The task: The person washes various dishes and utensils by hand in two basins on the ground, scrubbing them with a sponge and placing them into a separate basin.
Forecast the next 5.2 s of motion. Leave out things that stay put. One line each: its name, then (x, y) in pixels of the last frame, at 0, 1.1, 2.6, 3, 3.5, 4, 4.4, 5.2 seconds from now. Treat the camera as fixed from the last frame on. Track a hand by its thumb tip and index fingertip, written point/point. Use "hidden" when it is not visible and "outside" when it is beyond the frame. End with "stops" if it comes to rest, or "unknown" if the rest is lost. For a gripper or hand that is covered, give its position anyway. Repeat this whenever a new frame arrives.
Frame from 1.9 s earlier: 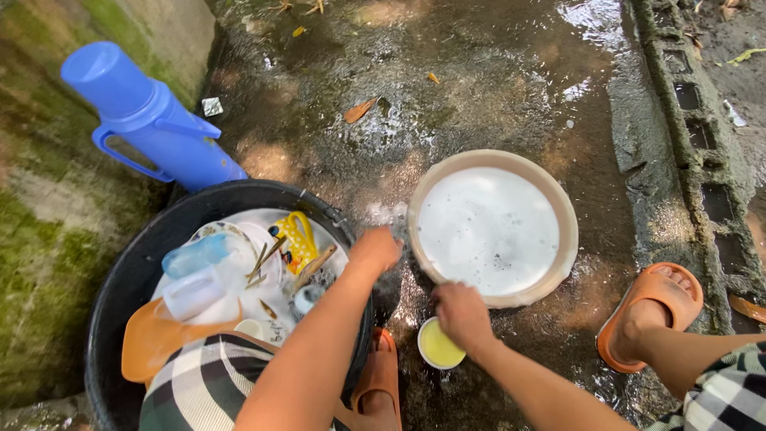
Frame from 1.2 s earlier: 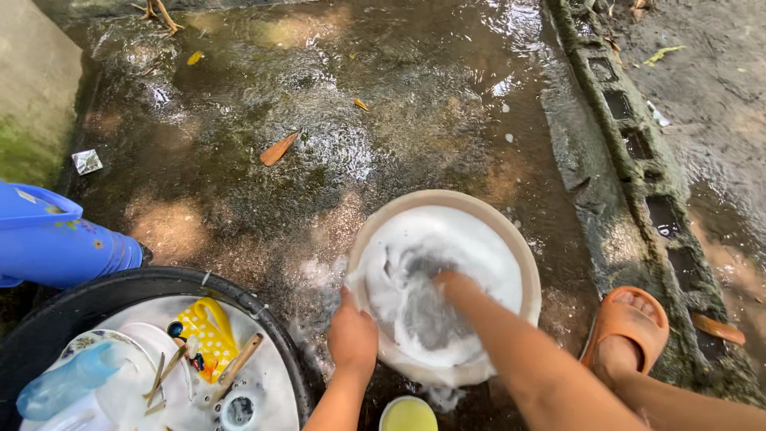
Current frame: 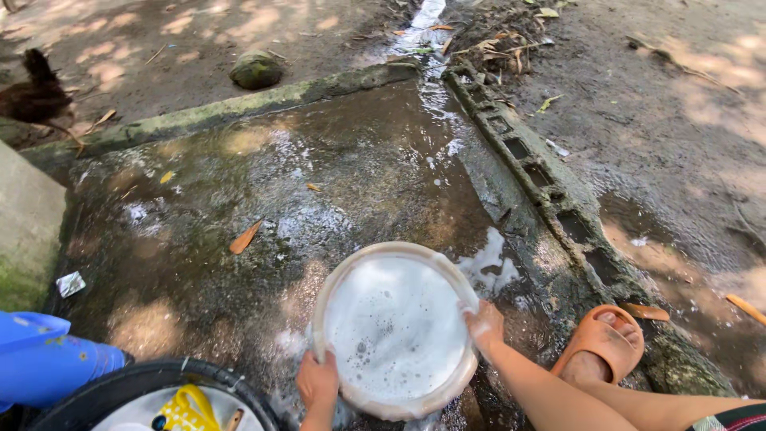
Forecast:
beige plastic basin: (396, 329) outside (385, 323) (383, 331) (391, 322) (399, 319) (404, 319) (399, 307)
yellow sponge: hidden hidden outside (410, 404) (393, 389) (378, 376) (407, 371) hidden
left hand: (329, 349)/(318, 357) outside (323, 335)/(306, 313) (331, 331)/(323, 301) (333, 331)/(337, 297) (342, 323)/(350, 288) (343, 321)/(343, 283) (346, 320)/(335, 274)
right hand: (464, 312)/(467, 305) outside outside (415, 408)/(418, 394) (338, 429)/(334, 405) (393, 395)/(386, 365) (400, 387)/(400, 356) (350, 378)/(353, 349)

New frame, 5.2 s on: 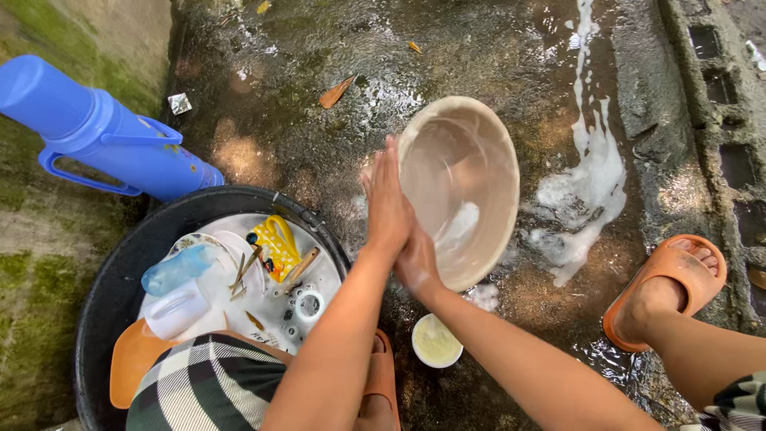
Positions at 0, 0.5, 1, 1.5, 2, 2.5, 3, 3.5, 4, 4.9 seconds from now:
beige plastic basin: (457, 194) (438, 214) (463, 222) (476, 221) (475, 221) (479, 218) (476, 219) (474, 216) (435, 199) (464, 193)
yellow sponge: hidden hidden (408, 259) (425, 223) (427, 196) (461, 170) (499, 142) (447, 263) (486, 252) (427, 276)
left hand: (396, 195)/(392, 142) (372, 189)/(382, 141) (397, 202)/(395, 158) (413, 208)/(406, 165) (418, 209)/(411, 165) (423, 193)/(416, 162) (428, 208)/(412, 165) (408, 213)/(396, 174) (368, 219)/(342, 196) (377, 178)/(382, 174)
right hand: (390, 251)/(398, 225) (384, 270)/(381, 255) (409, 255)/(415, 225) (421, 243)/(436, 215) (424, 222)/(431, 199) (449, 206)/(455, 185) (499, 148)/(523, 130) (434, 262)/(445, 234) (493, 272)/(481, 238) (440, 297)/(425, 266)

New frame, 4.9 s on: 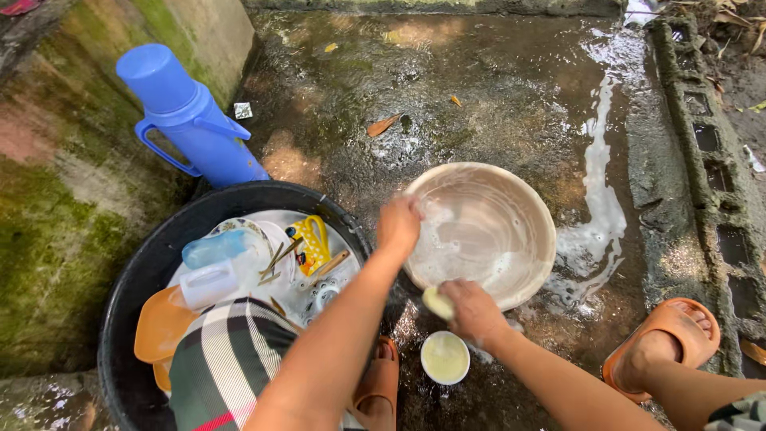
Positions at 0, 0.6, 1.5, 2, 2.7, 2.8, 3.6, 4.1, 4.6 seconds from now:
yellow sponge: (438, 303) (433, 354) (388, 421) outside stops
small white tub of yellow dish soap: (445, 358) (445, 358) (445, 358) (445, 358) (419, 378) (411, 387) outside stops
left hand: (414, 207)/(418, 205) (422, 287)/(420, 288) (420, 315)/(421, 307) (331, 340)/(330, 333) (342, 339)/(345, 343) (340, 339)/(348, 345) (333, 344)/(331, 338) (323, 330)/(329, 327) (321, 337)/(322, 335)
right hand: (450, 321)/(441, 291) (444, 352)/(441, 339) (431, 355)/(434, 349) (375, 337)/(380, 342) (428, 365)/(425, 346) (420, 378)/(415, 358) (334, 322)/(335, 310) (345, 297)/(342, 300) (301, 305)/(302, 314)

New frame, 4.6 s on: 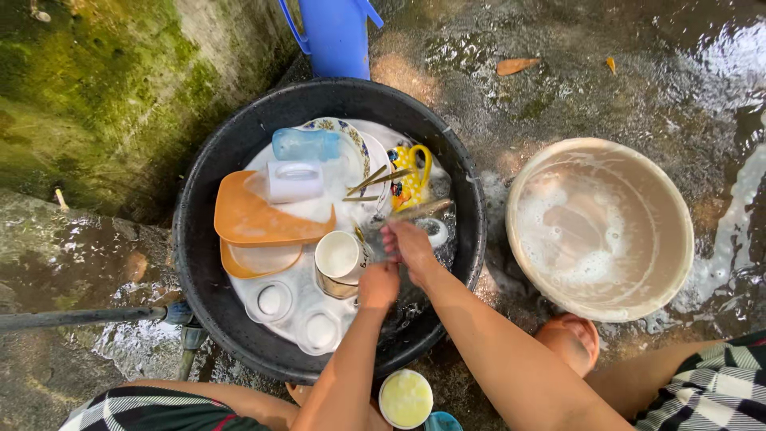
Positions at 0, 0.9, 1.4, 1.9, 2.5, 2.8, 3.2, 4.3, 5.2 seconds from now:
beige plastic basin: (600, 229) (600, 229) (600, 229) (600, 229) (587, 223) (575, 193) (638, 194) (613, 210) (627, 217)
clear brownish drinking glass: hidden hidden hidden (540, 228) (564, 230) (567, 211) (570, 189) (420, 256) (511, 209)
left hand: (394, 266)/(392, 264) (408, 314)/(392, 271) (408, 313)/(396, 291) (554, 260)/(558, 189) (555, 258)/(587, 172) (583, 228)/(598, 128) (565, 230)/(564, 130) (437, 278)/(402, 236) (518, 232)/(499, 176)
right hand: (390, 228)/(387, 237) (413, 245)/(408, 252) (421, 244)/(408, 251) (544, 190)/(531, 191) (543, 285)/(534, 270) (533, 263)/(528, 245) (587, 242)/(580, 216) (550, 271)/(541, 257) (529, 196)/(514, 197)

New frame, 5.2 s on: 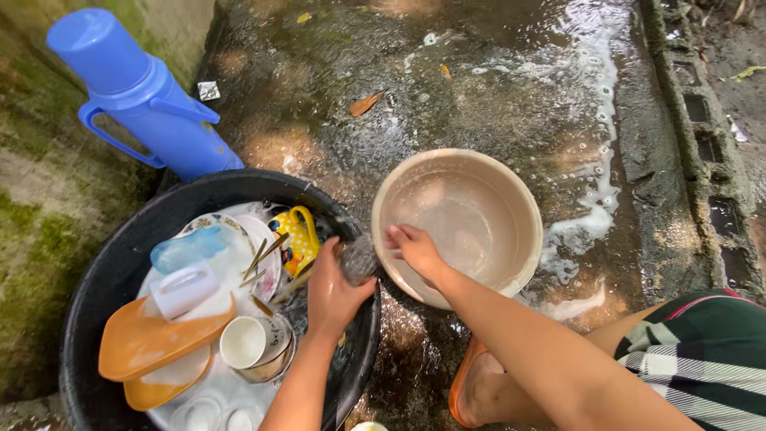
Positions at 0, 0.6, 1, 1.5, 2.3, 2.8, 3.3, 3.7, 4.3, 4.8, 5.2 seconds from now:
beige plastic basin: (457, 229) (457, 229) (456, 232) (463, 225) (448, 165) (436, 223) stops
clear brownish drinking glass: (358, 260) (402, 158) (364, 226) (345, 249) (325, 268) (319, 357) (324, 353) (324, 353) (316, 346) (313, 354) (309, 376)
left hand: (373, 277)/(334, 236) (448, 156)/(459, 124) (366, 250)/(361, 179) (355, 272)/(331, 199) (337, 292)/(304, 223) (342, 368)/(298, 338) (344, 371)/(321, 345) (312, 337)/(327, 332) (299, 337)/(318, 334) (283, 342)/(311, 335) (285, 346)/(299, 336)
right hand: (393, 228)/(386, 231) (450, 158)/(441, 150) (451, 307)/(436, 292) (457, 298)/(442, 283) (487, 156)/(486, 138) (417, 286)/(401, 263) (320, 361)/(323, 348) (321, 387)/(314, 382) (316, 379)/(301, 370) (314, 297)/(315, 318) (321, 291)/(309, 306)

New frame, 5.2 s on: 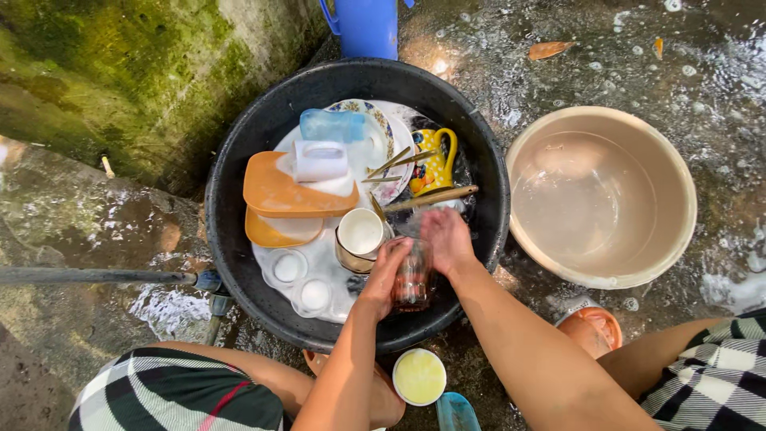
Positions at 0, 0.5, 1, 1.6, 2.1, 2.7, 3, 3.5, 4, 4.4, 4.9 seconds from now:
clear brownish drinking glass: (412, 275) (410, 230) (446, 212) (536, 178) (536, 170) stops
white mug with black lettering: (363, 233) (363, 233) (363, 233) (361, 232) (380, 213) (419, 248) (412, 259) (426, 245) (399, 272) (415, 246) (404, 257)
left hand: (404, 239)/(407, 239) (379, 217)/(413, 207) (452, 203)/(414, 186) (404, 241)/(387, 223) (405, 230)/(395, 225) (426, 271)/(416, 229) (420, 267)/(412, 249) (398, 234)/(419, 239) (385, 245)/(407, 255) (385, 246)/(400, 253) (382, 237)/(403, 243)
right hand: (436, 211)/(420, 218) (403, 249)/(397, 219) (443, 234)/(460, 171) (517, 185)/(533, 191) (478, 168)/(479, 148) (431, 264)/(429, 252) (409, 255)/(415, 249) (411, 269)/(411, 255) (392, 289)/(388, 274) (390, 265)/(404, 257) (411, 283)/(409, 274)

